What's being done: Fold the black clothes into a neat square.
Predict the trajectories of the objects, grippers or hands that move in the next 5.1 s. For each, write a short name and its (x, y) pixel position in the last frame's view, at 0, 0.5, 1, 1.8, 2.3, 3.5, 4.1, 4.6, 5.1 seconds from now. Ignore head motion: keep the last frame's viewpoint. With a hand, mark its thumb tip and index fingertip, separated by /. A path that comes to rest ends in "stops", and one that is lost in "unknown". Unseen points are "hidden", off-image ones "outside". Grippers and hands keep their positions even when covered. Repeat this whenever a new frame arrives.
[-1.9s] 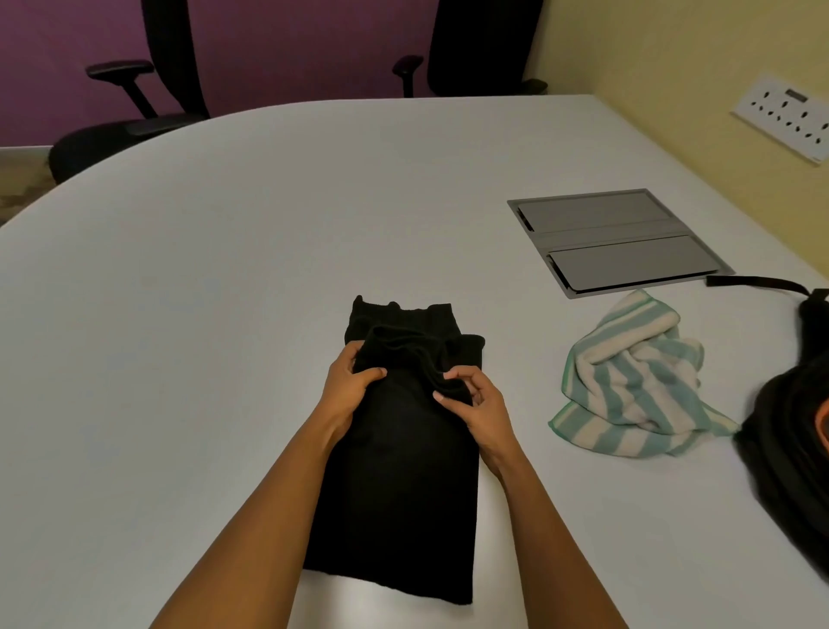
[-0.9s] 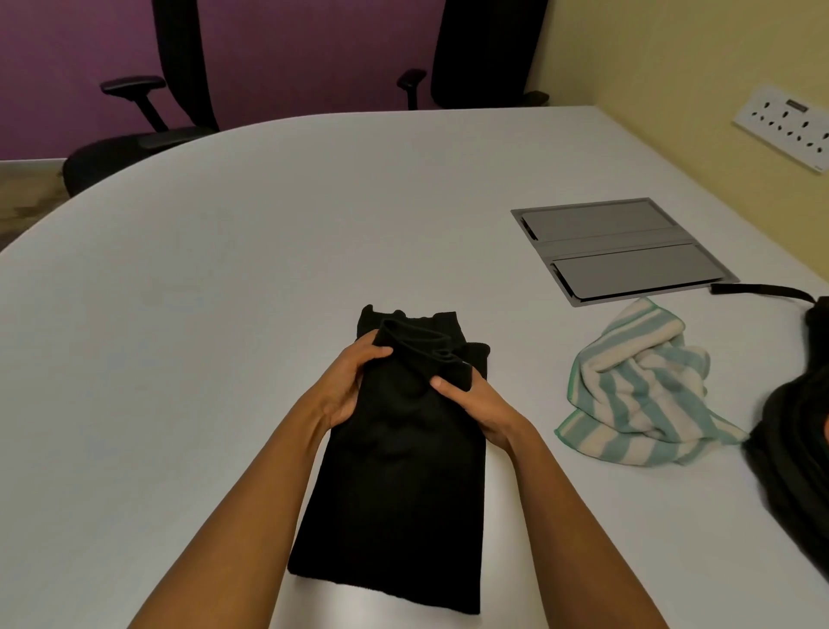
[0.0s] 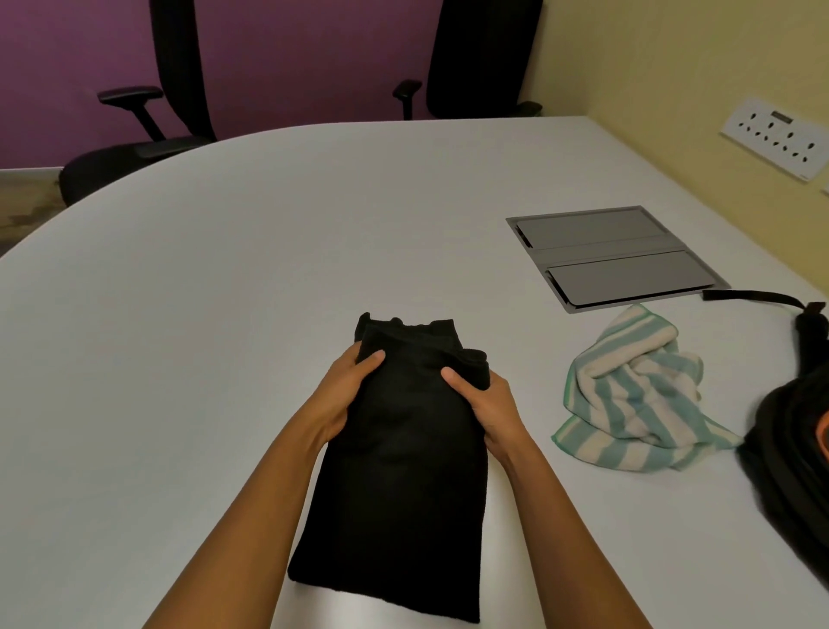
black garment: (403, 462) (410, 417) (416, 419) (407, 422) (404, 445) (418, 412) (417, 413) (417, 417) (401, 432)
left hand: (384, 350)/(386, 342) (374, 310)/(364, 295) (385, 337)/(380, 310) (359, 450)/(333, 431) (355, 501)/(335, 472) (370, 341)/(372, 336) (404, 384)/(398, 355) (391, 383)/(379, 356) (383, 429)/(369, 385)
right hand: (443, 368)/(449, 362) (432, 312)/(443, 307) (448, 340)/(458, 315) (429, 460)/(426, 411) (431, 543)/(396, 494) (414, 364)/(411, 347) (432, 379)/(424, 357) (457, 381)/(459, 358) (469, 426)/(482, 403)

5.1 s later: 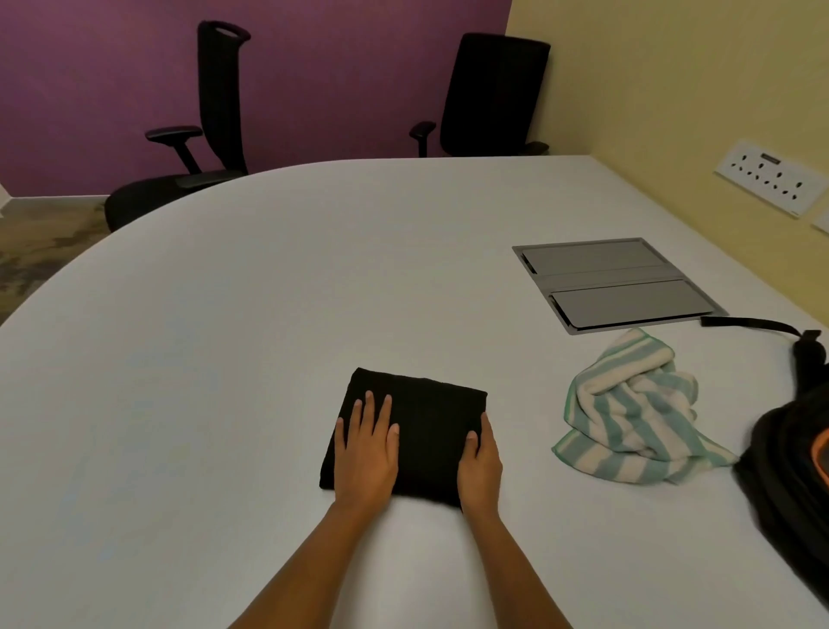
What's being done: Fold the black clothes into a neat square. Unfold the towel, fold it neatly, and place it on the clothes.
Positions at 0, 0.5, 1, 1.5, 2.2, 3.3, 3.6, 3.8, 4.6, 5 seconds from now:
black garment: (409, 436) (347, 407) (326, 380) stops
green and white striped towel: (635, 414) (635, 414) (635, 414) (635, 414) (605, 421) (569, 439) (586, 424) (600, 399) (622, 303) (573, 426)
left hand: (394, 428)/(381, 391) (340, 400)/(335, 370) (326, 373)/(317, 350) (419, 412)/(409, 387) (525, 405)/(519, 394) (571, 337)/(553, 316) (594, 344)/(581, 338) (573, 365)/(563, 358) (479, 216)/(494, 193) (445, 441)/(465, 430)
right hand: (473, 432)/(486, 413) (396, 393)/(413, 374) (378, 374)/(388, 355) (498, 416)/(501, 390) (542, 441)/(551, 435) (587, 313)/(586, 311) (650, 257)/(655, 271) (774, 199)/(761, 220) outside (778, 553)/(771, 540)

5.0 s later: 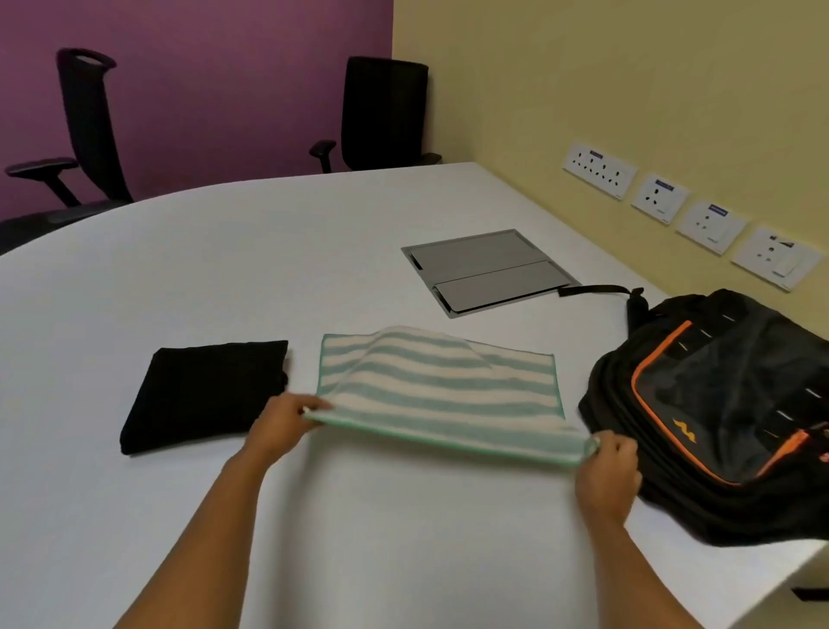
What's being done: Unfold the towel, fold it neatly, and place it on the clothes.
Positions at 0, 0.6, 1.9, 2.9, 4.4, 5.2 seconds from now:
green and white striped towel: (440, 393) (433, 451) (396, 447) (379, 452) (368, 447) (366, 451)
left hand: (321, 425)/(336, 411) (357, 415)/(357, 400) (322, 396)/(330, 393) (327, 380)/(328, 355) (316, 395)/(326, 371) (293, 492)/(290, 480)
right hand: (597, 462)/(593, 453) (598, 452)/(590, 427) (371, 386)/(372, 386) (328, 420)/(334, 411) (311, 451)/(314, 442) (419, 495)/(445, 472)

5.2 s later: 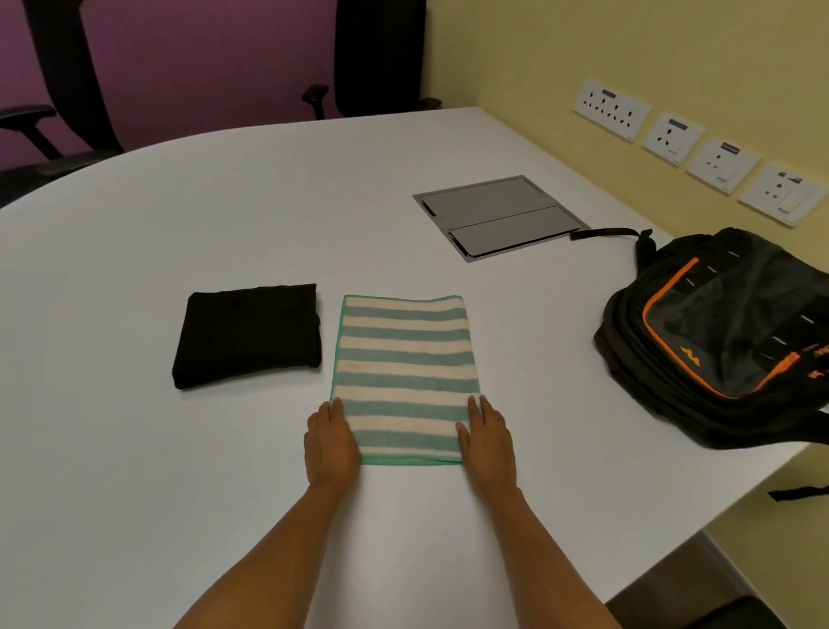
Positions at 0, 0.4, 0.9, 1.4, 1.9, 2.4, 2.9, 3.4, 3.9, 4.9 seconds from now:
black garment: (250, 333) (250, 333) (250, 333) (250, 333) (250, 333) (250, 333) (250, 333) (250, 333) (250, 333) (244, 357)
green and white striped towel: (405, 379) (410, 375) (414, 355) (415, 333) (411, 344) (408, 348) (412, 349) (331, 301) (251, 319) (264, 334)
left hand: (343, 415)/(337, 406) (346, 415)/(341, 403) (343, 367)/(347, 351) (348, 284)/(343, 292) (348, 296)/(346, 286) (370, 326)/(356, 305) (365, 323)/(354, 333) (257, 271)/(248, 277) (164, 292)/(156, 295) (222, 309)/(198, 298)
right hand: (459, 413)/(478, 396) (482, 419)/(493, 405) (503, 370)/(493, 352) (481, 289)/(478, 289) (473, 299)/(468, 286) (453, 320)/(464, 305) (460, 319)/(467, 330) (393, 265)/(403, 269) (312, 284)/(325, 287) (271, 309)/(319, 295)

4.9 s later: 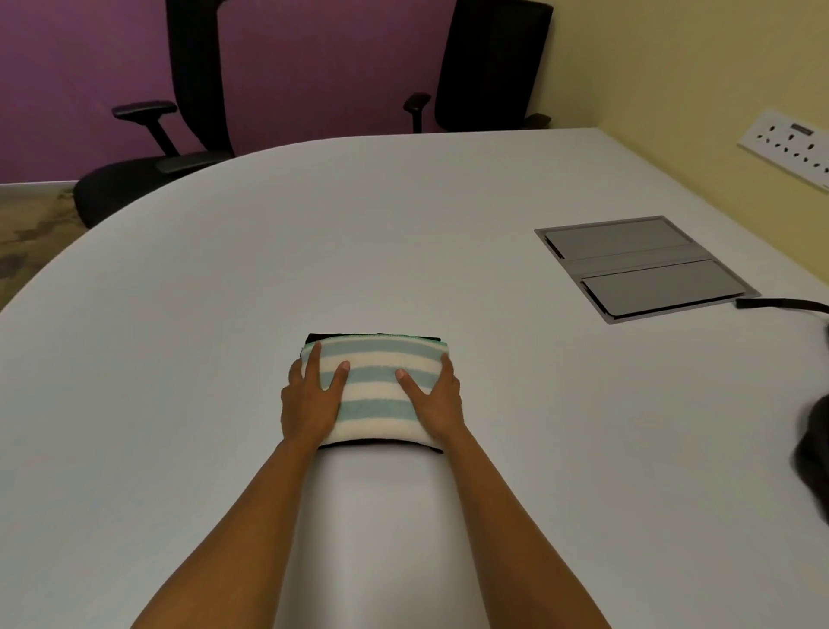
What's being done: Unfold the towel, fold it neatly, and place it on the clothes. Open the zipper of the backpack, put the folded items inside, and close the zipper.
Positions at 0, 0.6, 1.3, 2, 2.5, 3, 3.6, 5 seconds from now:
black garment: (376, 442) (501, 471) (607, 498) (688, 391) stops
green and white striped towel: (374, 388) (488, 406) (567, 429) (533, 421) stops
black and orange backpack: (815, 454) (815, 454) (815, 454) (815, 454) outside outside (742, 432) (715, 425)
left hand: (341, 362)/(313, 342) (473, 381)/(440, 351) (577, 408)/(544, 372) (796, 393)/(756, 380) outside outside (755, 471)/(731, 432) outside
right hand: (397, 370)/(444, 353) (535, 388)/(564, 380) (664, 428)/(671, 408) outside outside outside outside outside

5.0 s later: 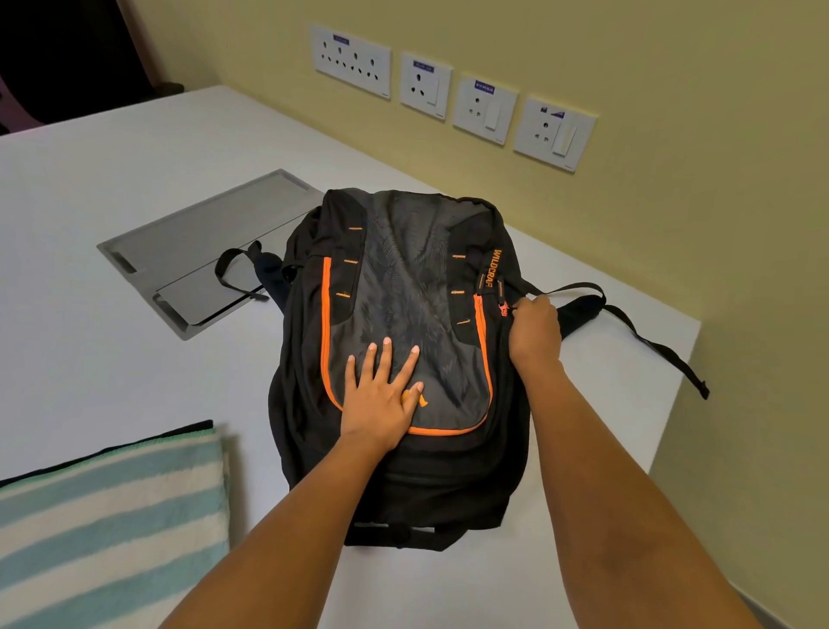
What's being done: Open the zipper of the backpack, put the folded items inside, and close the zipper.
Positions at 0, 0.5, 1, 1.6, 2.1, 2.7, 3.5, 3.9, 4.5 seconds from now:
left hand: (420, 380)/(414, 339) (420, 380)/(413, 341) (419, 384)/(413, 341) (487, 343)/(489, 310) (493, 335)/(506, 306) (498, 351)/(498, 327) (485, 453)/(464, 442) (472, 460)/(470, 466) (355, 484)/(353, 477)
right hand: (524, 311)/(522, 311) (496, 304)/(505, 278) (513, 322)/(509, 310) (523, 322)/(521, 317) (524, 330)/(516, 327) (515, 405)/(509, 402) (490, 490)/(486, 477) (467, 429)/(483, 449) (514, 439)/(516, 431)

